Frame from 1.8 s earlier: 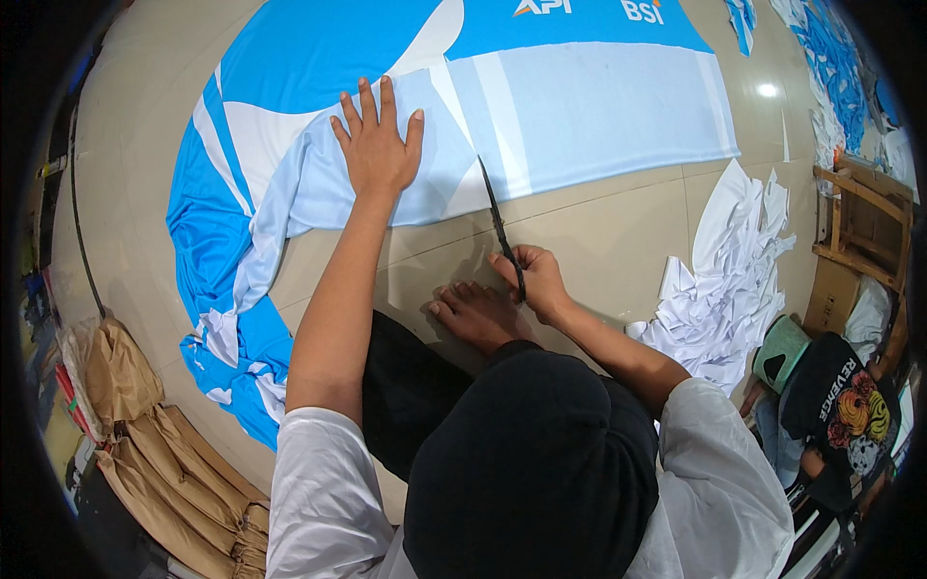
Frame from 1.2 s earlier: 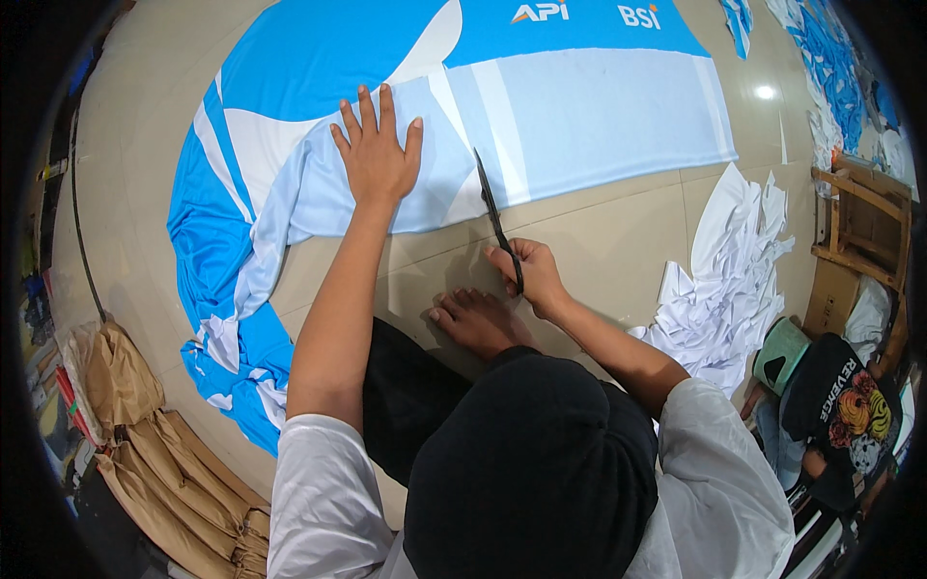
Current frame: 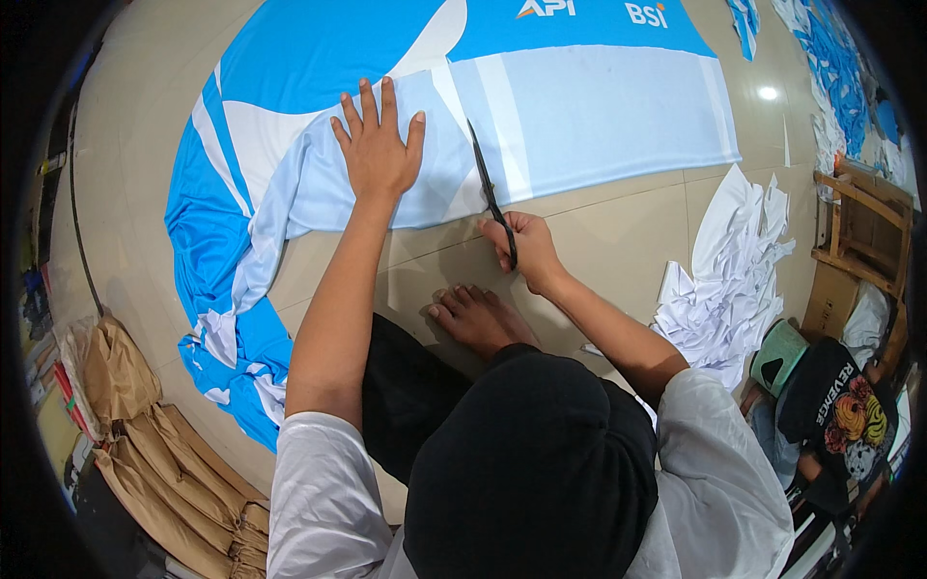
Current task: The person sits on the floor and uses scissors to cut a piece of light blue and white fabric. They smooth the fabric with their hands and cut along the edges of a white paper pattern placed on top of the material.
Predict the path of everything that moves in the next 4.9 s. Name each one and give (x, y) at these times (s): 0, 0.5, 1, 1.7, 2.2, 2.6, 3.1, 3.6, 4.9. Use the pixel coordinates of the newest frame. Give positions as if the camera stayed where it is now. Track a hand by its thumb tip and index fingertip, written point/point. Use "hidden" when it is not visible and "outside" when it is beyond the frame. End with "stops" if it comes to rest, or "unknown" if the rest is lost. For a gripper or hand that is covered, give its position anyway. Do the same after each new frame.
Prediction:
black scissors: (490, 194) (489, 191) (485, 179) (480, 157) (476, 146) (475, 142) (472, 131) (470, 131) (444, 127)
right hand: (482, 223)/(501, 242) (478, 216)/(496, 237) (473, 202)/(494, 222) (468, 184)/(490, 202) (463, 170)/(484, 187) (462, 168)/(488, 184) (459, 154)/(482, 172) (457, 156)/(483, 174) (425, 145)/(436, 175)

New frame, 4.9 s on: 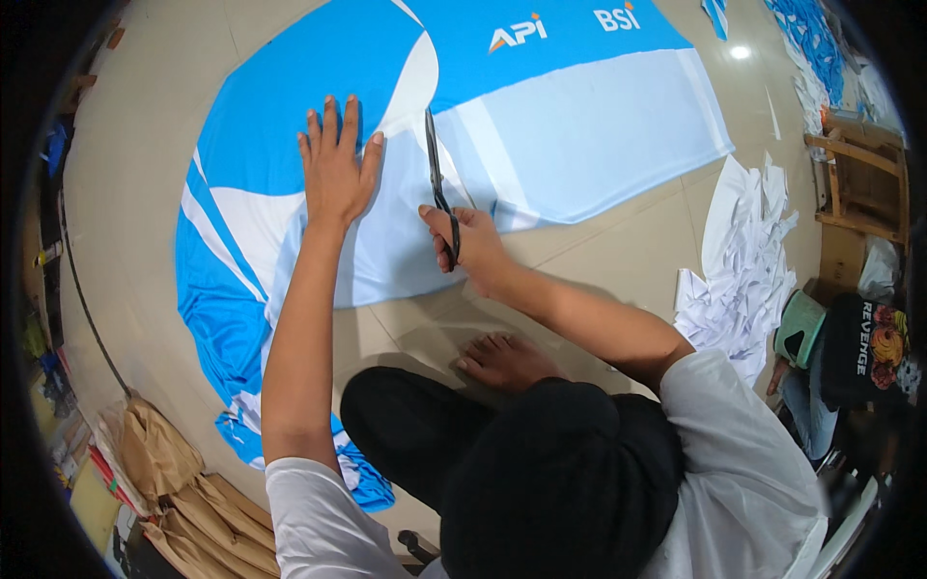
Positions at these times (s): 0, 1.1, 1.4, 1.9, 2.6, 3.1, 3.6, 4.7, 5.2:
black scissors: (437, 185) (409, 165) (407, 164) (407, 160) (408, 162) (420, 165) (435, 148) (443, 146) (452, 127)
left hand: (379, 138)/(353, 99) (379, 111)/(365, 76) unknown
right hand: (422, 208)/(439, 234) (381, 181)/(380, 211) (380, 179)/(381, 208) (381, 175)/(380, 204) (381, 177)/(380, 206) (394, 184)/(397, 213) (414, 171)/(423, 194) (424, 169)/(438, 191) (437, 152)/(453, 174)

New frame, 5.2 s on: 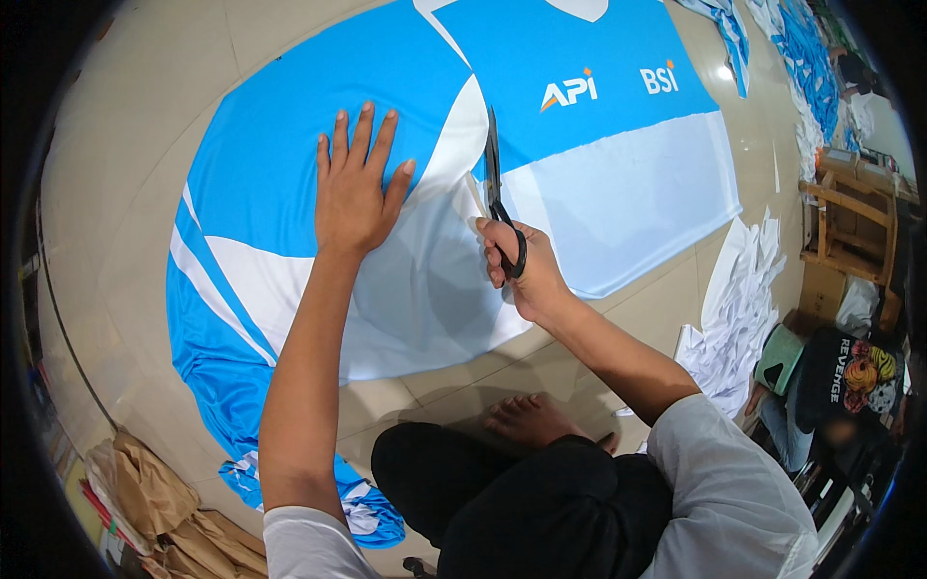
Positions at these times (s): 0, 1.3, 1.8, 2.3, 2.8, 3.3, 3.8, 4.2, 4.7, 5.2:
black scissors: (495, 194) (503, 169) (505, 164) (510, 157) (510, 140) (510, 139) (511, 138) (508, 123) (509, 116) (506, 106)
right hand: (480, 223)/(493, 245) (495, 198)/(511, 217) (495, 194)/(510, 210) (501, 189)/(520, 203) (502, 168)/(525, 183) (503, 167)/(526, 180) (502, 167)/(528, 178) (501, 153)/(527, 163) (503, 144)/(530, 155) (500, 131)/(527, 143)

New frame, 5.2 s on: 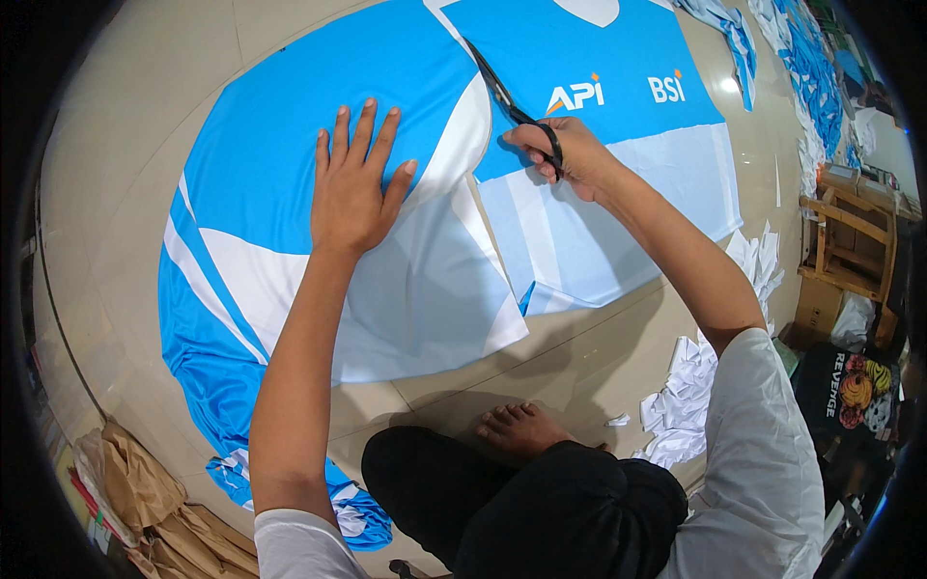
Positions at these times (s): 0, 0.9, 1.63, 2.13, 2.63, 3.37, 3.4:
black scissors: (511, 109) (503, 81) (495, 68) (490, 58) (482, 56) (473, 16) (484, 19)
blue and white printed fabric: (310, 261) (310, 261) (310, 261) (310, 261) (310, 261) (302, 266) (293, 270)
right hand: (504, 134)/(532, 147) (500, 105)/(521, 117) (492, 89)/(512, 102) (486, 80)/(509, 91) (480, 79)/(499, 90) (460, 33)/(482, 48) (479, 48)/(502, 62)

